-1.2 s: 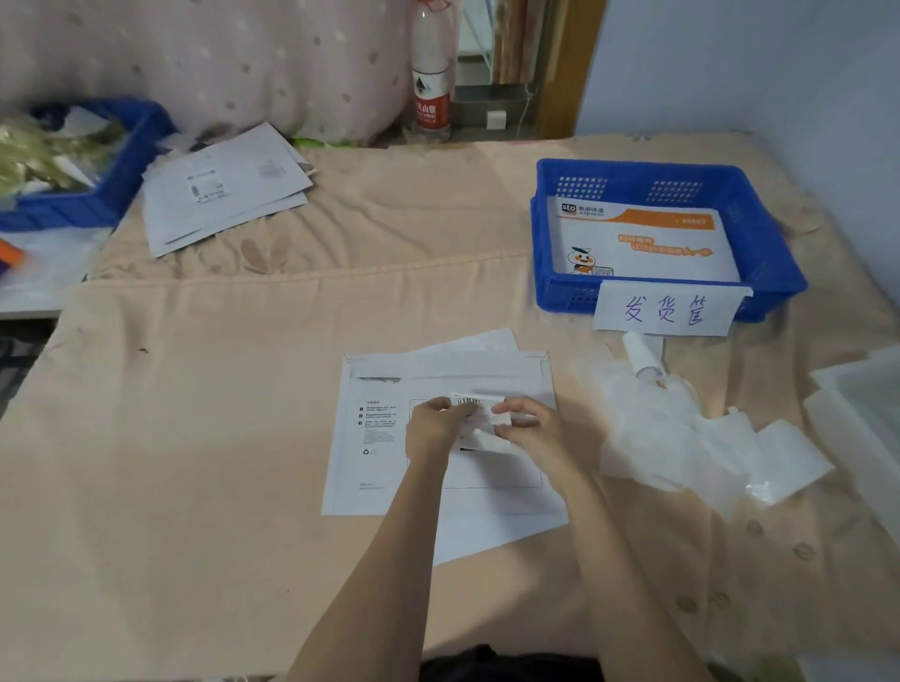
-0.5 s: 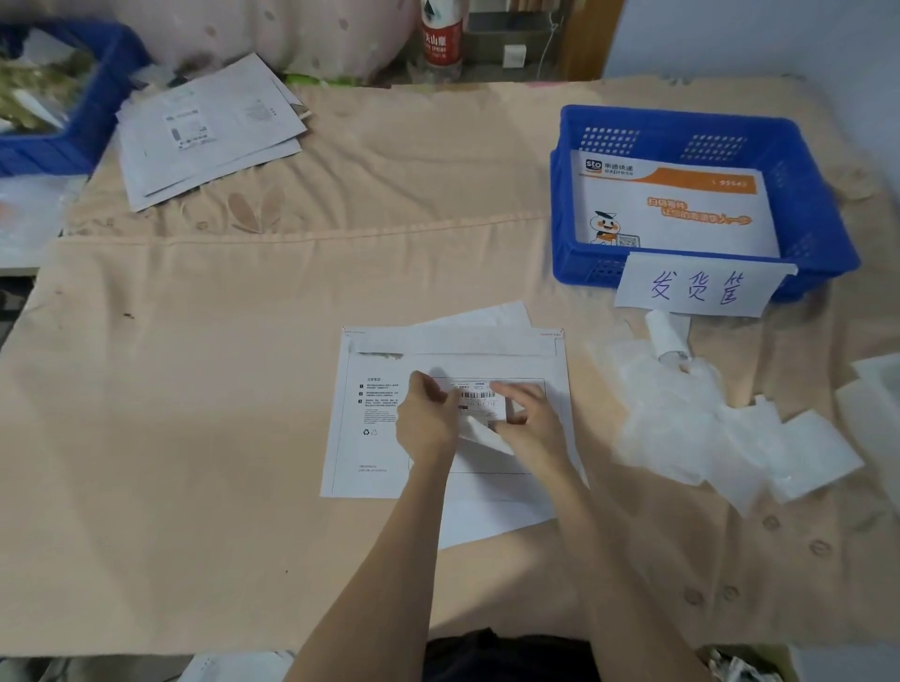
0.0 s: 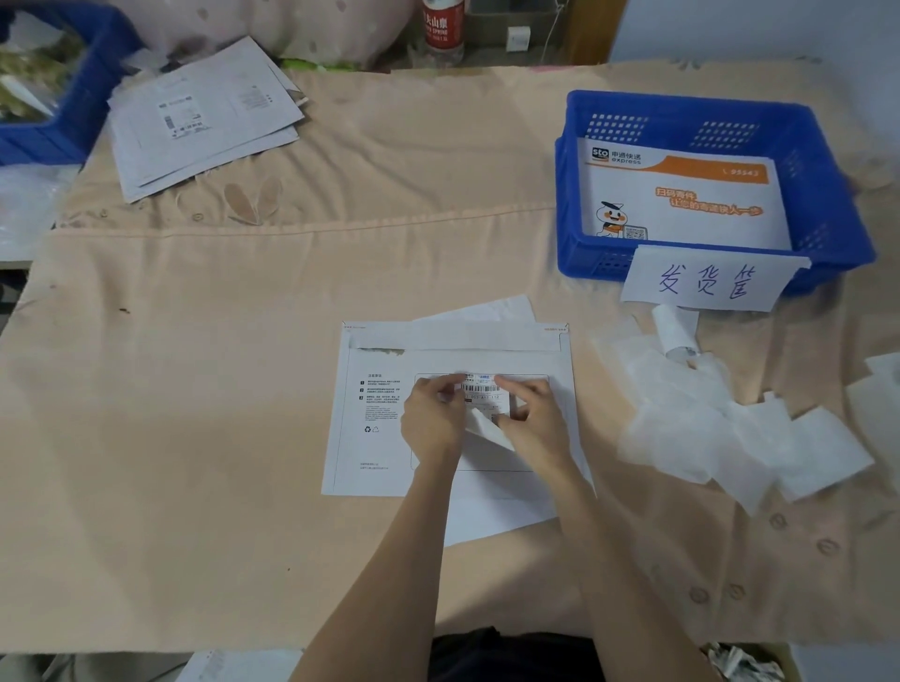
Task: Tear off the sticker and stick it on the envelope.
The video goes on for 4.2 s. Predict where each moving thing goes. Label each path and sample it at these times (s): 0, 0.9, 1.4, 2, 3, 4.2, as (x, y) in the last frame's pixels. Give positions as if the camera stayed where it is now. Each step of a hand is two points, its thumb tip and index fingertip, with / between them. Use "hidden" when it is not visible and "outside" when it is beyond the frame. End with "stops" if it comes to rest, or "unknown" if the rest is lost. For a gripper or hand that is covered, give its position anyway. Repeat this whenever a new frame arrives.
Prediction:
left hand: (454, 387)/(465, 372) (453, 391)/(464, 372) (451, 389)/(463, 370) (455, 398)/(468, 370) (459, 416)/(469, 372) (465, 438)/(458, 407)
right hand: (500, 417)/(492, 376) (505, 418)/(493, 375) (504, 417)/(498, 375) (503, 411)/(490, 374) (513, 414)/(519, 399) (502, 420)/(517, 416)

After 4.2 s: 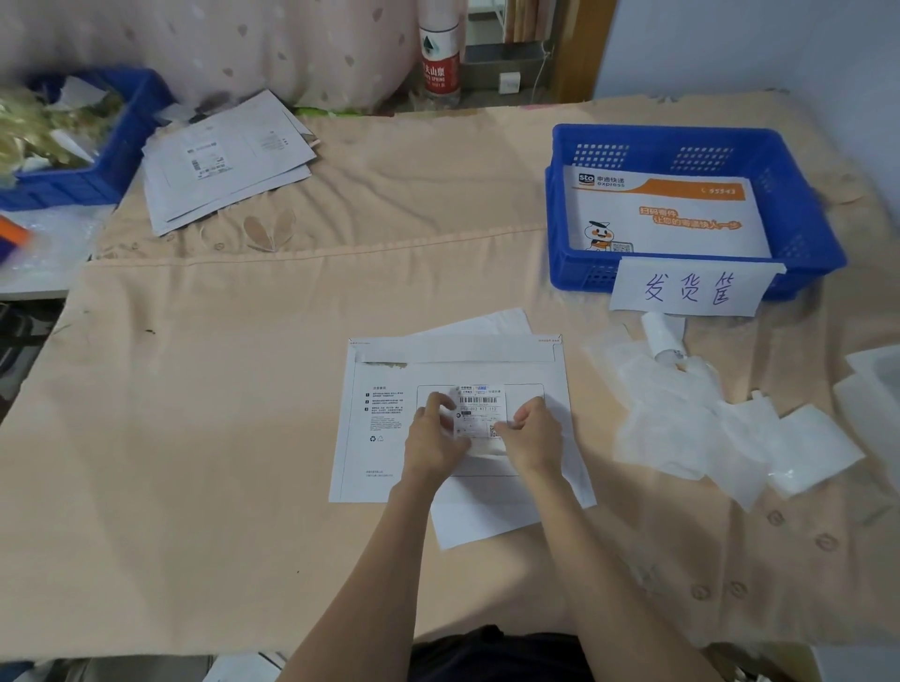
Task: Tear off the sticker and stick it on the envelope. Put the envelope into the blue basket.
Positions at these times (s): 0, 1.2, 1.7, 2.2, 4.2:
white and orange express envelope: (457, 419) (457, 419) (457, 419) (457, 419) (504, 357)
left hand: (466, 441)/(458, 411) (470, 465)/(459, 470) (475, 463)/(446, 466) (470, 471)/(463, 387) (495, 282)/(501, 296)
right hand: (502, 425)/(515, 420) (490, 465)/(510, 425) (486, 470)/(510, 421) (510, 472)/(498, 384) (518, 379)/(515, 423)

